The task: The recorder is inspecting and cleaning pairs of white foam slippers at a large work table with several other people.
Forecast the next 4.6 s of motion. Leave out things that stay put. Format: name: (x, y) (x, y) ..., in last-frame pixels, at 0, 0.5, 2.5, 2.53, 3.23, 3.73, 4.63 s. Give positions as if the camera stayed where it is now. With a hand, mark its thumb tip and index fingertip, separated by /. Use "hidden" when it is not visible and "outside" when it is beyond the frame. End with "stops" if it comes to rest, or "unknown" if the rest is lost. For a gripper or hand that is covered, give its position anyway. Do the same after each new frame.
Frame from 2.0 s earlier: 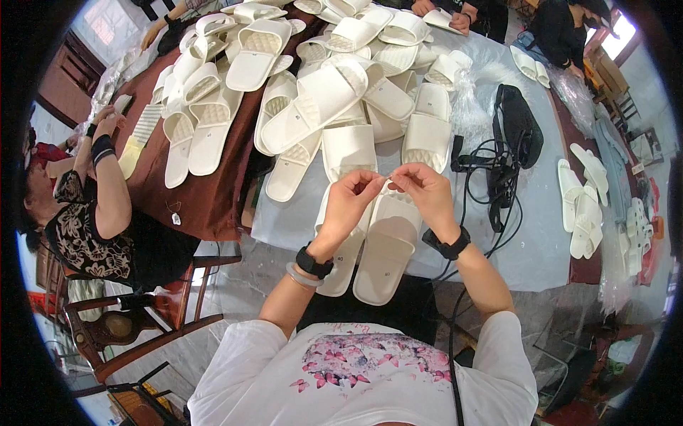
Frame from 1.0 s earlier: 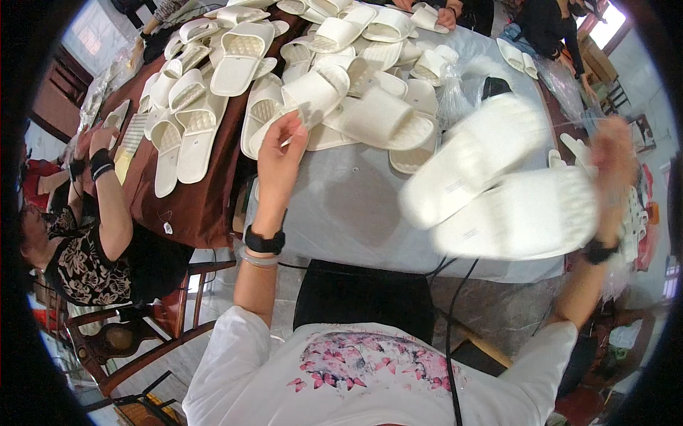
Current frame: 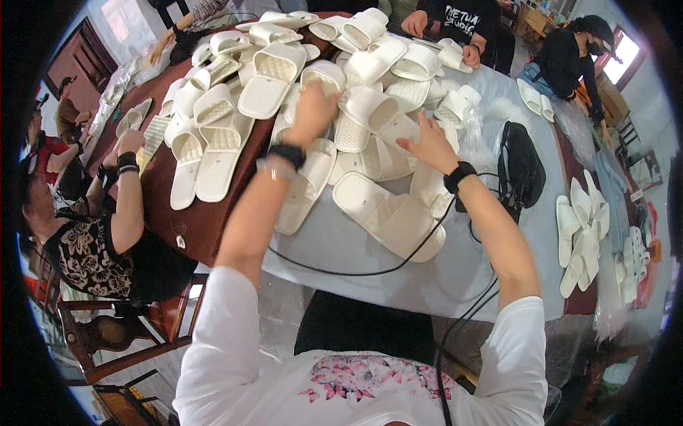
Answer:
white foam slipper: (387, 216) (384, 223) (383, 280) (389, 276) (417, 262) (425, 263) (425, 263)
white foam slipper: (430, 186) (430, 186) (366, 234) (365, 234) (380, 232) stops
thin clear plastic tie: hidden hidden hidden hidden hidden (389, 331) (409, 234)
left hand: (345, 101)/(329, 89) (389, 244)/(364, 244) (398, 295)/(392, 292) (402, 289)/(399, 286) (401, 292)/(386, 256) (401, 285)/(411, 274) (361, 252)/(368, 253)
right hand: (404, 144)/(419, 115) (425, 119)/(422, 124) (388, 237)/(381, 234) (394, 233)/(386, 228) (475, 178)/(475, 179) (411, 356)/(420, 349) (461, 200)/(465, 211)

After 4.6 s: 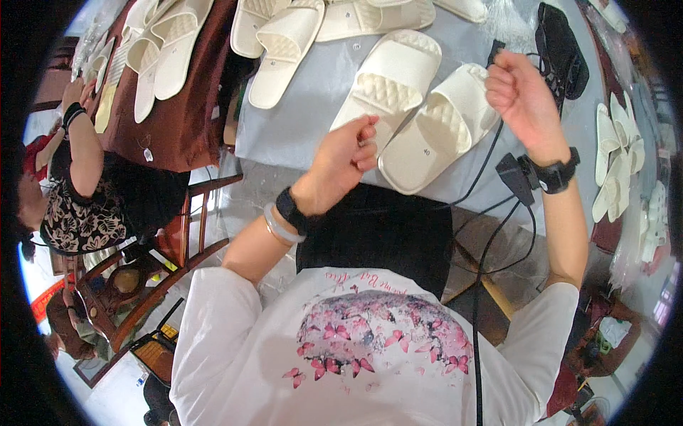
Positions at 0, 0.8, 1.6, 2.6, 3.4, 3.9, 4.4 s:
white foam slipper: (440, 128) (440, 128) (440, 128) (451, 135) (436, 182) stops
white foam slipper: (386, 91) (395, 87) (375, 160) stops
thin clear plastic tie: (432, 94) (420, 46) (462, 142) (443, 115) (422, 33) (441, 60) hidden
left hand: (367, 119)/(376, 120) (400, 100)/(407, 98) (482, 88)/(477, 93) (456, 95)/(448, 97) (441, 60)/(435, 55) (434, 46)/(429, 49) (399, 96)/(400, 92)
right hand: (505, 56)/(511, 71) (428, 27)/(439, 40) (449, 174)/(429, 182) (456, 123)/(444, 125) (488, 174)/(469, 164) (458, 74)/(446, 73) (438, 79)/(424, 74)

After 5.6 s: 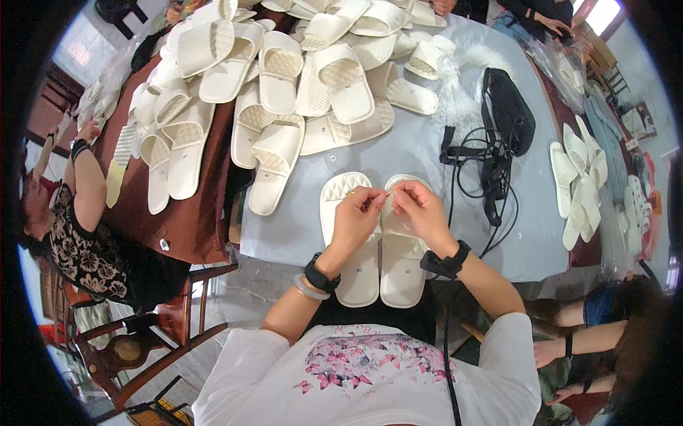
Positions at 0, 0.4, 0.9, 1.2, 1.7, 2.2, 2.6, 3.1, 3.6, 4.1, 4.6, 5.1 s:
white foam slipper: (404, 245) (404, 245) (404, 245) (404, 245) (476, 189) (587, 166) hidden hidden hidden hidden hidden hidden
white foam slipper: (353, 243) (353, 243) (353, 243) (353, 243) (405, 162) (583, 149) hidden hidden hidden hidden hidden hidden
white foam slipper: (345, 83) (345, 83) (345, 83) (345, 83) (345, 83) (345, 83) (345, 83) (352, 11) (392, 177) (421, 206) (429, 183) (404, 194)
white foam slipper: hidden hidden hidden hidden hidden hidden hidden hidden (273, 223) (308, 309) (342, 161) (341, 207)
thin clear plastic tie: (386, 192) (391, 194) (392, 196) (393, 200) (530, 138) hidden hidden hidden hidden hidden hidden hidden
left hand: (383, 199)/(383, 196) (385, 200)/(384, 196) (389, 198)/(388, 194) (390, 200)/(388, 198) (300, 199)/(301, 192) (322, 204)/(325, 201) (325, 214)/(327, 208) (289, 211)/(284, 198) (318, 225)/(292, 212) (258, 240)/(231, 197) (403, 196)/(374, 165) (329, 214)/(312, 199)
right hand: (399, 194)/(394, 191) (402, 194)/(398, 191) (406, 193)/(404, 195) (400, 197)/(401, 199) (577, 101)/(562, 100) (624, 175)/(624, 178) (419, 96)/(416, 91) (383, 7)/outside (466, 173)/(432, 129) (486, 217)/(465, 180) (496, 182)/(470, 156) (442, 211)/(447, 209)

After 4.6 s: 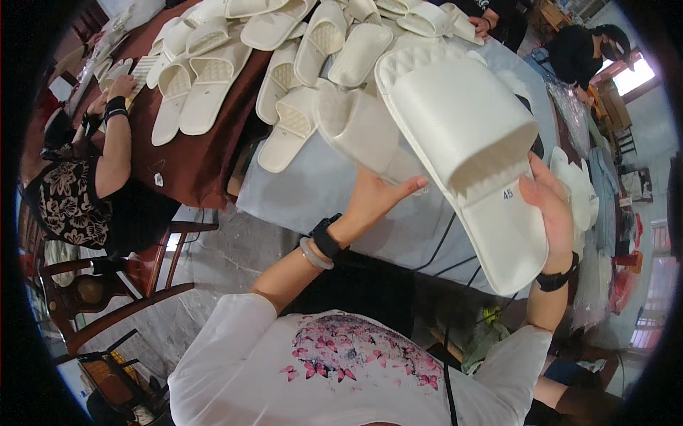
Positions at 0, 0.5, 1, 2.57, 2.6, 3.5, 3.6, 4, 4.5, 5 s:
white foam slipper: (466, 165) (414, 181) (406, 192) (399, 201) stops
white foam slipper: (366, 133) (350, 179) (359, 183) (351, 182) stops
thin clear plastic tie: hidden hidden hidden (406, 219) (405, 230) (373, 281) (373, 279) (371, 271) (373, 216) (372, 153)
left hand: (419, 180)/(396, 145) (339, 182)/(323, 164) (368, 223)/(346, 168) (386, 245)/(384, 216) (391, 245)/(387, 218) (345, 226)/(347, 247) (346, 226)/(346, 245) (369, 226)/(364, 246) (357, 232)/(351, 252) (359, 174)/(361, 188)
right hand: (522, 180)/(501, 154) (448, 205)/(450, 206) (425, 196)/(428, 171) (424, 241)/(425, 241) (415, 259)/(418, 257) (434, 253)/(431, 250) (431, 252)/(428, 248) (420, 219)/(417, 217) (403, 188)/(398, 182) (388, 146)/(387, 143)

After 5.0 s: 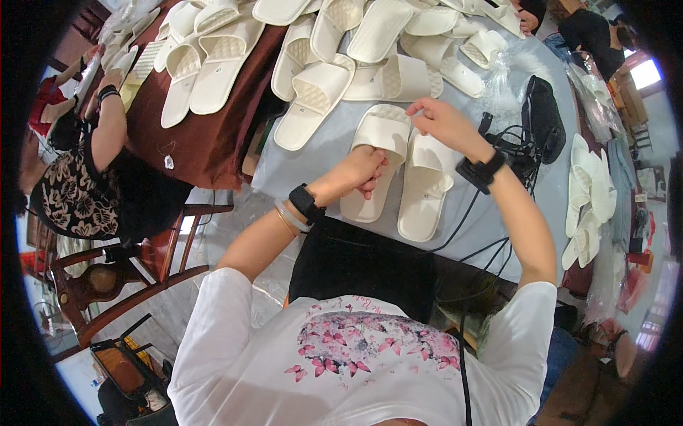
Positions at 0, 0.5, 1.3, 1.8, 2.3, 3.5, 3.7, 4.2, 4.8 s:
white foam slipper: (375, 160) (374, 159) (356, 173) stops
thin clear plastic tie: (397, 130) (386, 126) (427, 128) (433, 137) hidden hidden hidden hidden hidden
left hand: (383, 152)/(385, 167) (387, 156)/(387, 170) (417, 115)/(417, 113) (429, 147)/(426, 141) (420, 170)/(416, 168) (410, 118)/(405, 120) (423, 127)/(418, 126) (51, 196)/(40, 222) (139, 394)/(118, 387)
right hand: (414, 123)/(413, 120) (387, 116)/(393, 123) (434, 138)/(435, 135) (441, 129)/(441, 129) (440, 138)/(444, 150) (445, 123)/(444, 119) (432, 116)/(430, 108) (418, 125)/(415, 128) (417, 128)/(414, 129)

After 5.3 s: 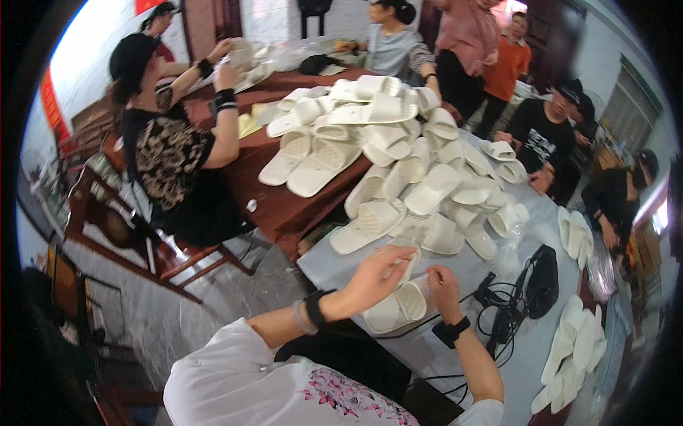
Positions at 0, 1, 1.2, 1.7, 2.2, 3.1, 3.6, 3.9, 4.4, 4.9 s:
white foam slipper: (399, 307) (399, 307) (399, 307) (399, 307) (399, 307) (399, 307) (570, 269) (636, 293) hidden hidden
white foam slipper: (386, 275) (386, 275) (386, 275) (386, 275) (386, 275) (386, 275) (537, 242) (614, 297) hidden hidden
white foam slipper: (429, 232) (429, 232) (429, 232) (429, 232) (429, 232) (429, 232) (429, 232) (429, 232) (429, 232) (481, 220)
thin clear plastic tie: (420, 273) (445, 291) (448, 290) (442, 293) (444, 294) (440, 296) (609, 262) hidden hidden hidden
left hand: (401, 270)/(410, 256) (440, 294)/(446, 289) (437, 286)/(441, 284) (434, 292)/(437, 290) (437, 293)/(438, 292) (435, 297)/(434, 298) (378, 228)/(379, 217) (373, 235)/(369, 220) (372, 253)/(358, 219) (362, 248)/(354, 224)
right hand: (432, 273)/(430, 272) (451, 294)/(444, 290) (460, 300)/(459, 295) (454, 296)/(451, 292) (455, 297)/(452, 294) (443, 302)/(446, 298) (615, 278)/(624, 277) (628, 349)/(625, 358) (549, 247)/(553, 239) (490, 212)/(496, 183)

